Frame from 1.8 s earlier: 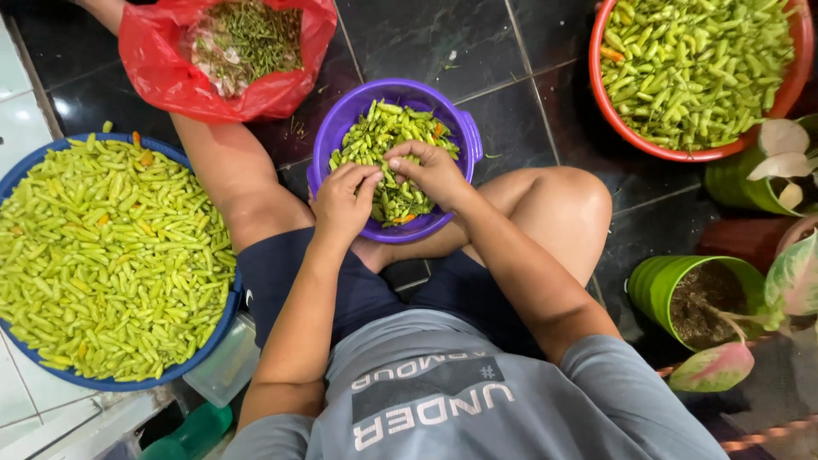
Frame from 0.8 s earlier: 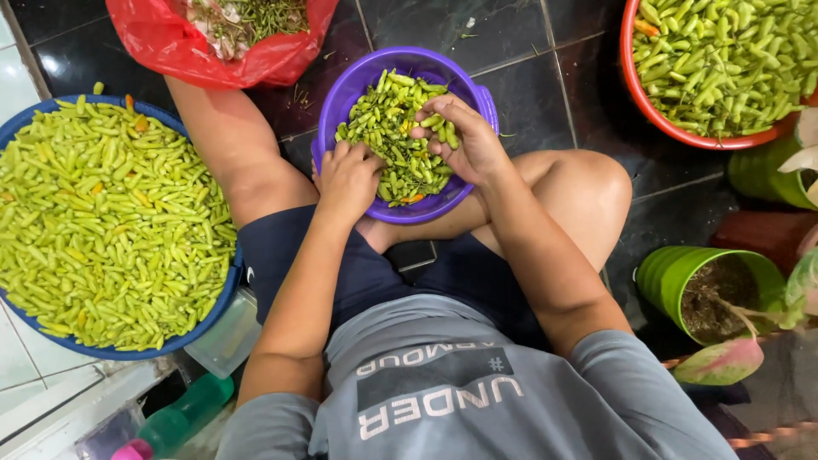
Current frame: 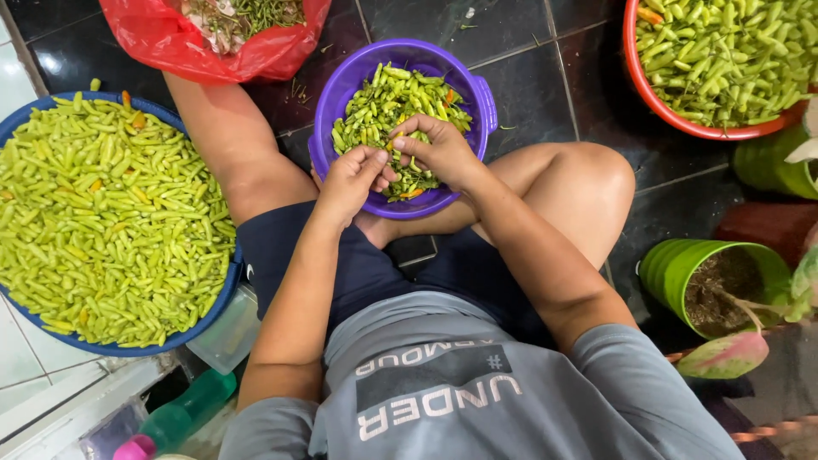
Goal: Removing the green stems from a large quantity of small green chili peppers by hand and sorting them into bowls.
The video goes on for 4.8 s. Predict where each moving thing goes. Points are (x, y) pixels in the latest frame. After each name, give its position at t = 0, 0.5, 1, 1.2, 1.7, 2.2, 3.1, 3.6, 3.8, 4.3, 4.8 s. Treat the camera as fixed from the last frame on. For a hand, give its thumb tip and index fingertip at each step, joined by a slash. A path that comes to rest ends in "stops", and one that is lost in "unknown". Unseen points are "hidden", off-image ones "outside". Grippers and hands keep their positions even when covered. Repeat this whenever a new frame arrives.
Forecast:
handful of green chilies: (414, 146) (416, 153) (429, 136) (420, 145) (410, 146) (429, 133) (418, 150) (433, 133) (446, 121) (431, 127) (421, 145)
left hand: (383, 153)/(388, 157) (380, 153)/(387, 162) (394, 169)/(381, 169) (396, 168)/(384, 166) (377, 142)/(379, 143) (380, 151)/(371, 137) (391, 149)/(395, 157) (387, 145)/(387, 144) (390, 156)/(395, 149) (394, 142)/(396, 132) (389, 147)/(395, 152)
right hand: (395, 142)/(394, 135) (399, 144)/(390, 139) (419, 114)/(413, 114) (409, 127)/(406, 127) (391, 146)/(395, 137) (421, 113)/(418, 106) (399, 138)/(399, 136) (423, 106)/(419, 110) (443, 98)/(436, 99) (407, 124)/(410, 120) (401, 132)/(402, 136)

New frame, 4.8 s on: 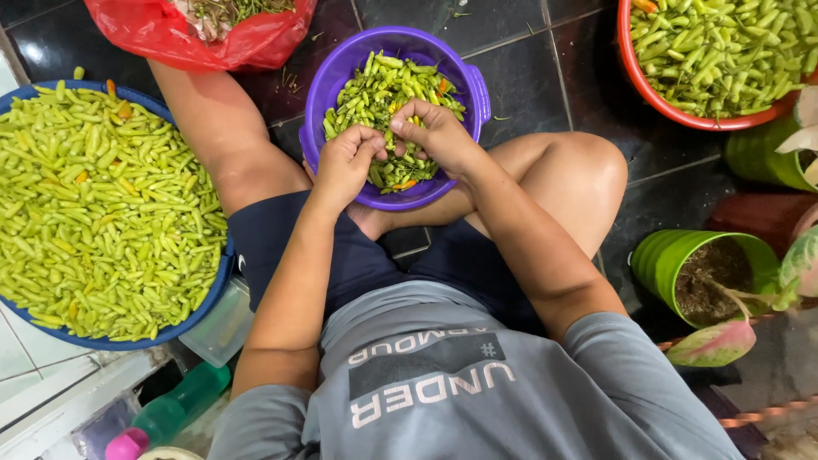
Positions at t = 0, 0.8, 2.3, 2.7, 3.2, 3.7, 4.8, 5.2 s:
handful of green chilies: (413, 135) (425, 122) (401, 133) (401, 133) (406, 151) (401, 131) (412, 132) (427, 125)
left hand: (381, 137)/(386, 142) (368, 158)/(366, 160) (373, 141)/(364, 142) (376, 146)/(374, 136) (375, 146)/(376, 143) (375, 152)/(380, 156) (362, 138)/(361, 126) (380, 173)/(365, 176)
right hand: (393, 122)/(394, 126) (415, 97)/(412, 99) (384, 142)/(376, 125) (382, 138)/(379, 128) (386, 135)/(382, 128) (382, 130)/(377, 121) (400, 110)/(397, 104) (417, 105)/(416, 100)

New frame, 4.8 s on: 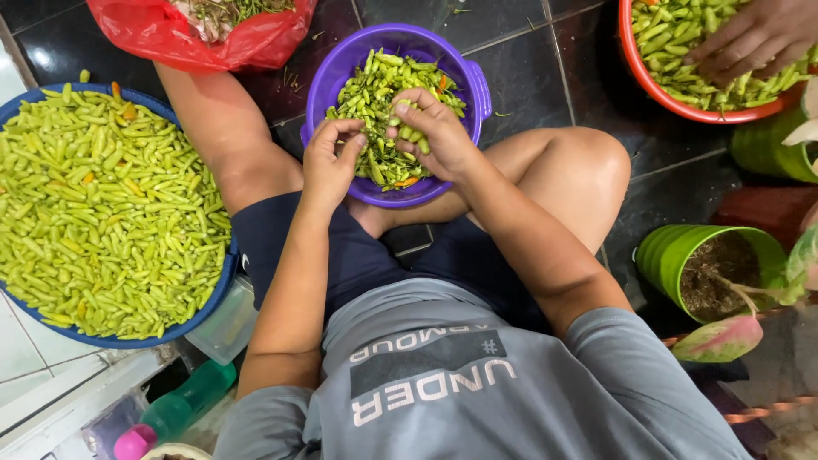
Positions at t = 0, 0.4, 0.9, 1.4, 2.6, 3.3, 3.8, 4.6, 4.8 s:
handful of green chilies: (412, 130) (426, 123) (417, 133) (405, 135) (429, 124) (406, 143) (427, 124) (416, 138) (423, 130)
left hand: (362, 136)/(361, 124) (381, 171)/(366, 175) (375, 150)/(372, 139) (374, 144)/(382, 154) (379, 156)/(371, 161) (374, 146)/(378, 147) (379, 145)/(374, 145) (354, 133)/(351, 128) (361, 165)/(348, 161)
right hand: (399, 108)/(396, 102) (416, 103)/(415, 97) (397, 109)/(400, 109) (381, 132)/(384, 130) (411, 101)/(409, 86) (384, 131)/(384, 129) (414, 95)/(422, 99) (397, 114)/(402, 117) (410, 115)/(407, 114)

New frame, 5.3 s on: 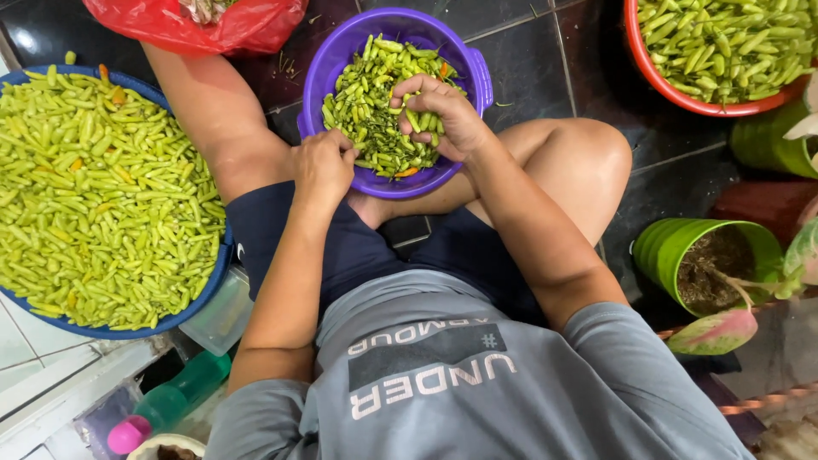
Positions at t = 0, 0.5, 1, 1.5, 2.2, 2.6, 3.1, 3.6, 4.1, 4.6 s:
handful of green chilies: (422, 123) (398, 126) (398, 128) (416, 127) (409, 134) (403, 128) (407, 121) (407, 142) (399, 128) (397, 137)
plump pale green chili pepper: hidden hidden hidden hidden hidden hidden (368, 156) (366, 138) (369, 132) (378, 146)
left hand: (355, 150)/(347, 152) (359, 121)/(364, 123) (367, 128)/(366, 130) (338, 115)/(339, 94) (358, 124)/(350, 120) (367, 123)/(368, 123) (375, 127)/(379, 121) (357, 104)/(359, 101) (364, 118)/(362, 126) (367, 125)/(361, 141)
right hand: (409, 105)/(399, 95) (376, 137)/(378, 125) (375, 133)/(379, 123) (398, 109)/(390, 96) (390, 111)/(389, 105) (381, 115)/(379, 112) (377, 125)/(383, 118) (386, 119)/(383, 117) (376, 137)/(376, 129) (377, 159)/(375, 141)

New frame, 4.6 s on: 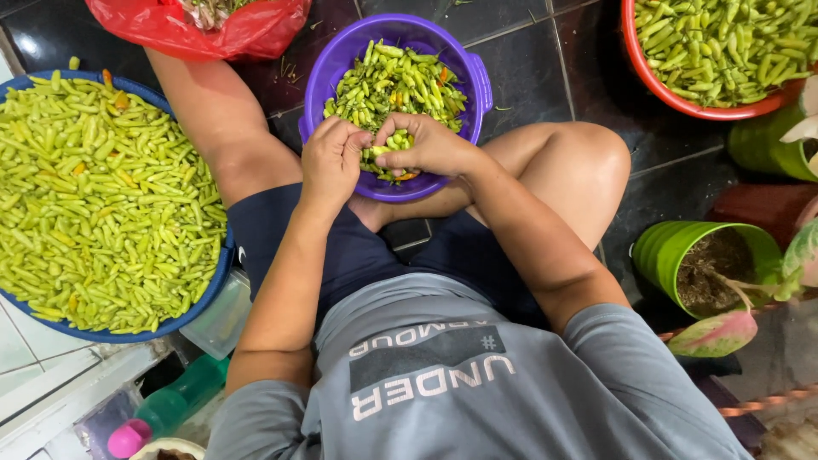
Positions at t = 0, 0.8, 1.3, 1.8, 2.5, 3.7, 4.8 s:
handful of green chilies: (397, 142) (414, 138) (415, 141) (400, 137) (405, 141) (401, 145) hidden
left hand: (368, 130)/(362, 146) (337, 156)/(332, 155) (366, 172)/(332, 151) (367, 156)/(354, 145) (366, 148)/(371, 149) (366, 138)/(368, 133) (335, 147)/(338, 139)
right hand: (377, 163)/(376, 146) (390, 116)/(392, 113) (390, 122)/(392, 117) (381, 139)/(374, 129) (382, 123)/(378, 120) (384, 124)/(384, 119) (105, 200)/(131, 177)

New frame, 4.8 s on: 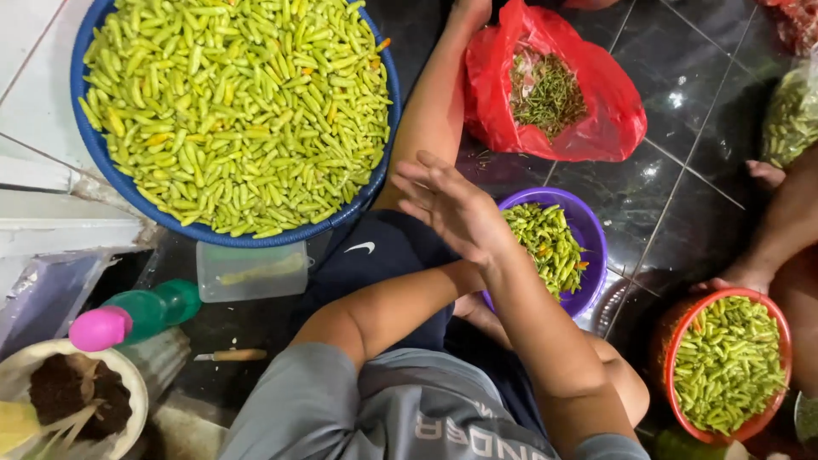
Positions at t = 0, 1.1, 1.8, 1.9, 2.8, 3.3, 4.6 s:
purple plastic bowl of chilies: (542, 253) (542, 253) (577, 242) (583, 240) (557, 247) (597, 261) (597, 261)
left hand: (514, 253)/(513, 247) (555, 277)/(557, 253) (513, 212)/(508, 187) (511, 215)/(506, 188) (545, 260)/(550, 243) (595, 255)/(591, 254) (605, 257)/(598, 264)
right hand: (431, 173)/(419, 156) (639, 280)/(647, 272) (644, 283)/(651, 273) (653, 285)/(666, 276) (611, 272)/(624, 269) (598, 266)/(608, 254) (602, 275)/(608, 267)

